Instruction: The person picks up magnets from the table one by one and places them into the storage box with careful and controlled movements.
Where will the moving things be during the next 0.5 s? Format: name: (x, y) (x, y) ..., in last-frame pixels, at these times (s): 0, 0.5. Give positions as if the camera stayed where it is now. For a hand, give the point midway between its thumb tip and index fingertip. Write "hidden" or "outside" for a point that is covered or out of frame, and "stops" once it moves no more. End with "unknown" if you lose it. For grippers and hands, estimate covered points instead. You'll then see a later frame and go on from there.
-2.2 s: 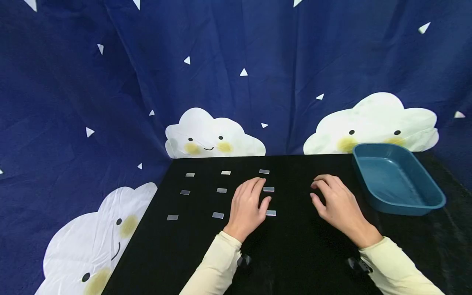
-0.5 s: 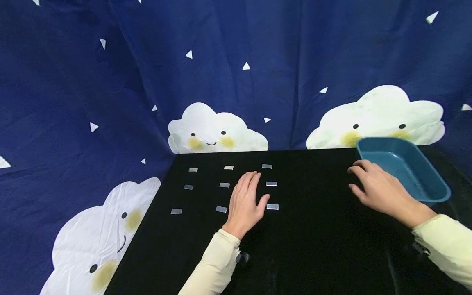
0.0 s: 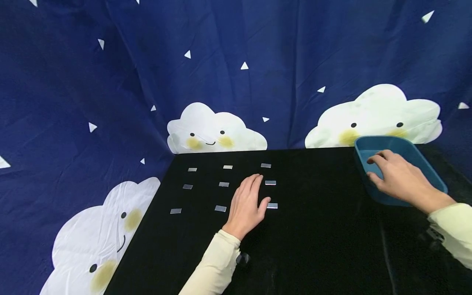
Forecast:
right hand: (369, 169) (394, 167)

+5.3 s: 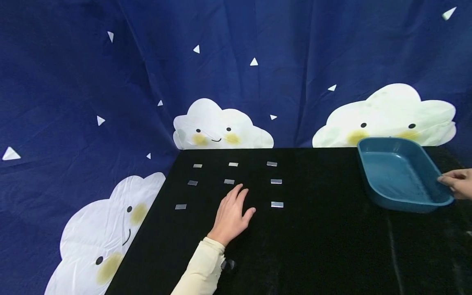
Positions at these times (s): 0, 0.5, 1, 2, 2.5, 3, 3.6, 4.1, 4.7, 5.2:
blue plastic storage box: hidden hidden hidden (350, 186) (336, 186) (326, 186) (320, 186) stops
left hand: (252, 198) (250, 199) (245, 198) (244, 199) (243, 200) (242, 200) (241, 199) (238, 199) (240, 199) (242, 200)

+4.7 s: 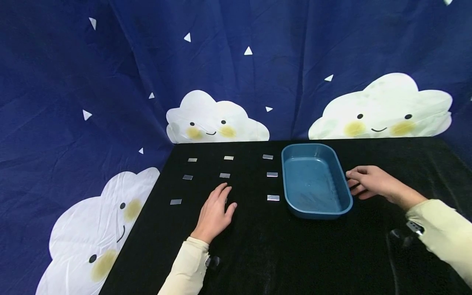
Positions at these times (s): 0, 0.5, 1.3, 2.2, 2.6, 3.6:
left hand: (235, 194) (238, 195) (251, 192) (259, 182) (258, 171) (257, 164)
right hand: (349, 173) (344, 162) (338, 170) stops

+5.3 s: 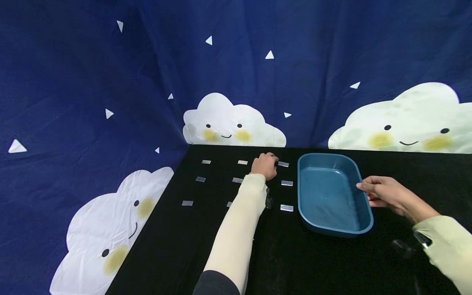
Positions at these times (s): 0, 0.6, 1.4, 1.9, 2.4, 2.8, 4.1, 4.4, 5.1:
small silver rectangular magnet: (283, 164) (283, 164) (285, 164) (285, 164) (280, 163) (277, 164) (277, 154) (289, 160) (313, 172)
left hand: (279, 163) (283, 163) (282, 164) (281, 164) (276, 166) (273, 166) (275, 153) (286, 158) (312, 171)

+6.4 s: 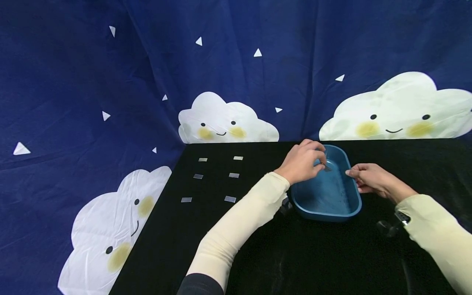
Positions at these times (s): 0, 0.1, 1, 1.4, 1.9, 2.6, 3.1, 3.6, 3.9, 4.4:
small silver rectangular magnet: (327, 168) (327, 169) (313, 199) stops
left hand: (326, 167) (327, 167) (318, 162) (307, 158) (293, 157) (274, 155) (265, 155) (247, 157) (237, 158) (230, 162)

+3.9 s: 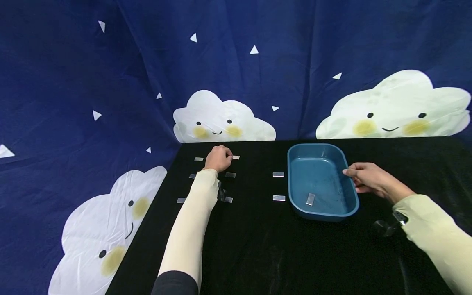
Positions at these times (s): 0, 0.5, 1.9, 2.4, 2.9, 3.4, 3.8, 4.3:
small silver rectangular magnet: (235, 157) (235, 157) (235, 157) (236, 157) (235, 157) (230, 152) (236, 142) (256, 140)
left hand: (233, 158) (226, 161) (235, 157) (233, 157) (232, 159) (227, 155) (232, 145) (252, 142)

